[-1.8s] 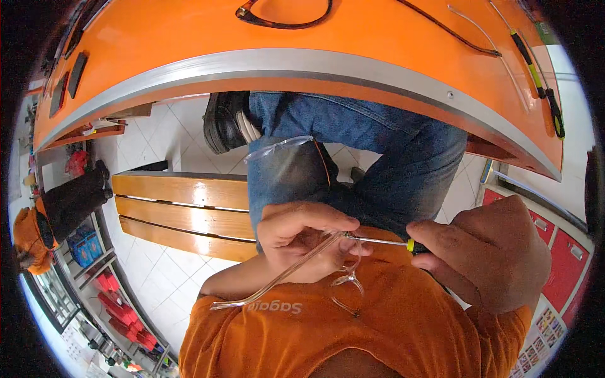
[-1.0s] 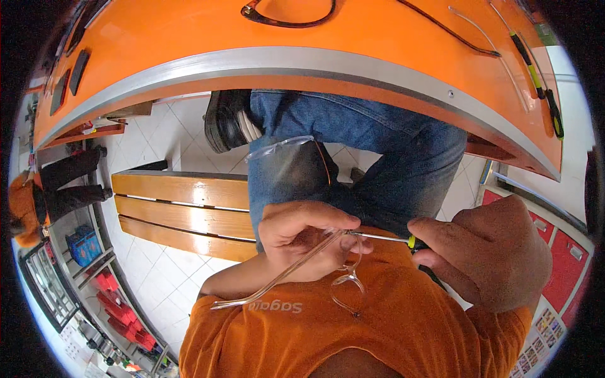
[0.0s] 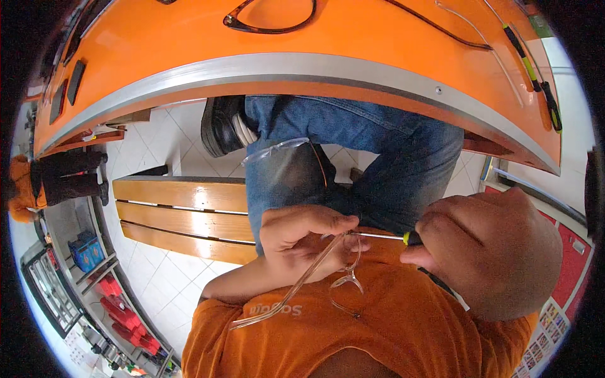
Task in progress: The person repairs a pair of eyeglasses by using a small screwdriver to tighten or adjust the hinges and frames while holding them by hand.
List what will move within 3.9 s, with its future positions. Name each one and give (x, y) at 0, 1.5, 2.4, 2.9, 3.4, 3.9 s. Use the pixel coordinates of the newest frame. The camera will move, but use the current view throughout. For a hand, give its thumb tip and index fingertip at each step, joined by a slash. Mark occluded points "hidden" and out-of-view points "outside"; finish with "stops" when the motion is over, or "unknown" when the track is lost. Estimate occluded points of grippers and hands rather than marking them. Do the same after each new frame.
slim yellow and black precision screwdriver: (408, 239) (406, 242) (410, 241) (409, 238) (440, 213) (378, 241)
left hand: (354, 241)/(350, 223) (356, 240)/(352, 221) (353, 242)/(355, 221) (352, 237)/(354, 220) (354, 227)/(354, 214) (341, 230)/(342, 218)
right hand: (417, 275)/(442, 238) (422, 264)/(445, 233) (416, 264)/(444, 233) (420, 258)/(441, 235) (434, 229)/(436, 207) (380, 246)/(374, 237)

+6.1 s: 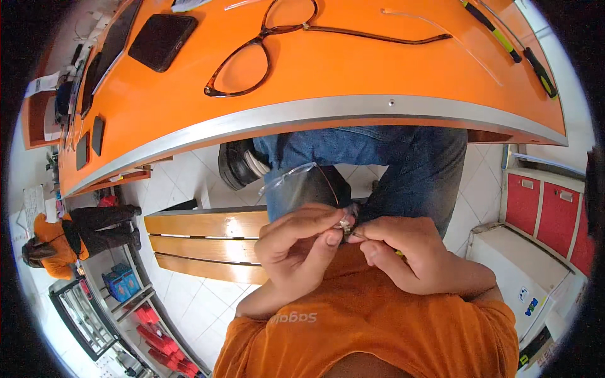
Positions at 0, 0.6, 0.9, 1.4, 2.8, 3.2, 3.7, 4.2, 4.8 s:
clear-framed eyeglasses: (347, 221) (342, 217) (336, 211) (322, 226) (351, 223) (338, 230) (326, 230) (329, 234) (336, 229)
slim yellow and black precision screwdriver: (398, 252) (366, 232) (362, 222) hidden (430, 335) (473, 260) (382, 245) (381, 237) (387, 243)
left hand: (337, 229)/(337, 220) (342, 236)/(330, 231) (340, 231)/(329, 231) (328, 240)/(318, 249) (335, 237)/(315, 230) (340, 236)/(313, 211) (333, 232)/(326, 206) (331, 241)/(332, 219) (342, 235)/(335, 208)
right hand: (367, 249)/(359, 241) (376, 239)/(366, 225) (373, 237)/(363, 213) (455, 165)/(451, 154) (433, 369)/(443, 361) (412, 256)/(409, 235) (389, 261)/(372, 236) (390, 248)/(375, 231) (399, 250)/(378, 235)

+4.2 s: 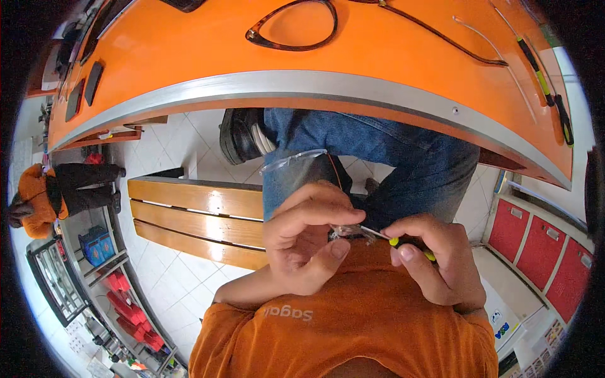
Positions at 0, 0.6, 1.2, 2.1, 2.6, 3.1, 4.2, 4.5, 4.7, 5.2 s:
clear-framed eyeglasses: (348, 232) (356, 227) (355, 225) (351, 228) (353, 222) (365, 224) (386, 248) (390, 230) (349, 223) (342, 232)
slim yellow and black precision screwdriver: (395, 242) (403, 250) (403, 248) (405, 243) (406, 238) (433, 224) (464, 212) (460, 208) (528, 171) (479, 88)
left hand: (346, 239)/(356, 217) (360, 234)/(360, 205) (358, 232)/(359, 212) (356, 230)/(357, 210) (360, 233)/(351, 208) (379, 229)/(371, 185) (406, 257)/(428, 208) (401, 236)/(420, 196) (361, 189)/(372, 170) (341, 169)/(363, 171)
right hand: (403, 255)/(390, 235) (414, 259)/(394, 240) (413, 254)/(396, 235) (411, 254)/(399, 229) (408, 250)/(400, 226) (390, 255)/(399, 223) (431, 226)/(423, 224) (432, 216)/(421, 210) (522, 184)/(518, 156) (494, 120)/(488, 86)

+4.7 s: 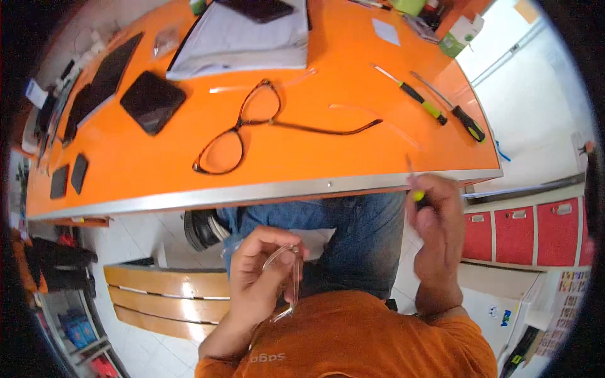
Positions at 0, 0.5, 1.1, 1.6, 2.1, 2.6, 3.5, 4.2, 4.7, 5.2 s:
clear-framed eyeglasses: (286, 279) (286, 287) (291, 272) (282, 286) (283, 284) (299, 283) (298, 286) (289, 277) stops
slim yellow and black precision screwdriver: (418, 196) (361, 152) (377, 148) stops
larger screwdriver with thick black handle: (458, 112) (458, 112) (455, 109) (354, 273) (341, 280) (333, 285) (331, 286) (339, 286) stops
left hand: (290, 253)/(294, 238) (274, 242)/(292, 240) (279, 230)/(286, 216) (271, 251)/(274, 234) (270, 258)/(269, 242) (271, 258)/(277, 240) (271, 271)/(276, 250) (278, 274)/(280, 259) (281, 273)/(282, 256) (301, 281)/(292, 262)
right hand: (415, 207)/(409, 187) (383, 169)/(370, 146) (464, 112)/(465, 109) (360, 283)/(352, 270) (335, 295)/(334, 275) (333, 294)/(335, 281) (336, 293)/(334, 289) (341, 292)/(336, 291) (339, 291)/(337, 289) (342, 294)/(341, 291)

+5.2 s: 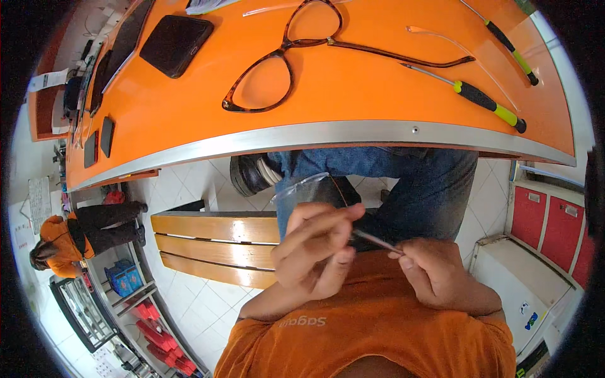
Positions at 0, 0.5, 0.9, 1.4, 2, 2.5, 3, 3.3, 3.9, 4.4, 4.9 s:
clear-framed eyeglasses: (340, 244) (339, 249) (339, 249) (341, 246) (347, 256) (358, 254) (361, 257) (357, 278) (355, 287) (354, 285) (356, 296)
larger screwdriver with thick black handle: (399, 252) (394, 259) (393, 257) (404, 250) (367, 257) (373, 249) (426, 217) (435, 198) (439, 201) (442, 200) (435, 196)
left hand: (357, 248)/(350, 225) (355, 255)/(348, 227) (355, 249)/(354, 222) (358, 248)/(349, 225) (346, 276)/(345, 239) (368, 265)/(359, 238) (350, 262)/(351, 227) (349, 239)/(362, 231) (364, 234)/(371, 242) (362, 231)/(368, 238) (380, 246)/(381, 256)
right hand: (400, 265)/(399, 260) (396, 269)/(389, 255) (395, 267)/(388, 254) (400, 264)/(394, 250) (370, 266)/(389, 258) (376, 257)/(390, 256) (390, 247)/(387, 235) (395, 246)/(397, 233) (397, 256)/(411, 245) (398, 254)/(405, 238) (387, 273)/(398, 247)

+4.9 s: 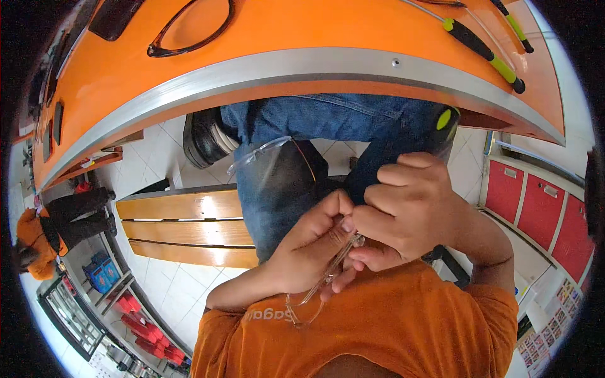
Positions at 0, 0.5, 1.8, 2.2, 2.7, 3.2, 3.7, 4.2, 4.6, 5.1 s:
clear-framed eyeglasses: (329, 276) (320, 262) (333, 218) (334, 220) (338, 223) (326, 219) (324, 214) (320, 230) (326, 233) hidden
larger screwdriver with thick black handle: (416, 161) (420, 182) (347, 224) (344, 226) (344, 226) (344, 226) (341, 217) (349, 221) (342, 231) hidden
left hand: (354, 217)/(355, 229) (338, 202)/(345, 207) (331, 233)/(328, 200) (332, 234)/(329, 203) (342, 233)/(332, 213) (333, 221)/(325, 213) (329, 215)/(320, 216) (331, 224)/(316, 220) (334, 221)/(324, 228) (332, 230)/(317, 239)
right hand: (363, 248)/(374, 219) (375, 226)/(385, 210) (353, 239)/(357, 222) (355, 239)/(348, 221) (357, 217)/(362, 215) (356, 235)/(363, 230) (350, 224)/(361, 231) (357, 231)/(363, 224) (352, 235)/(361, 238) (376, 181)/(373, 198)

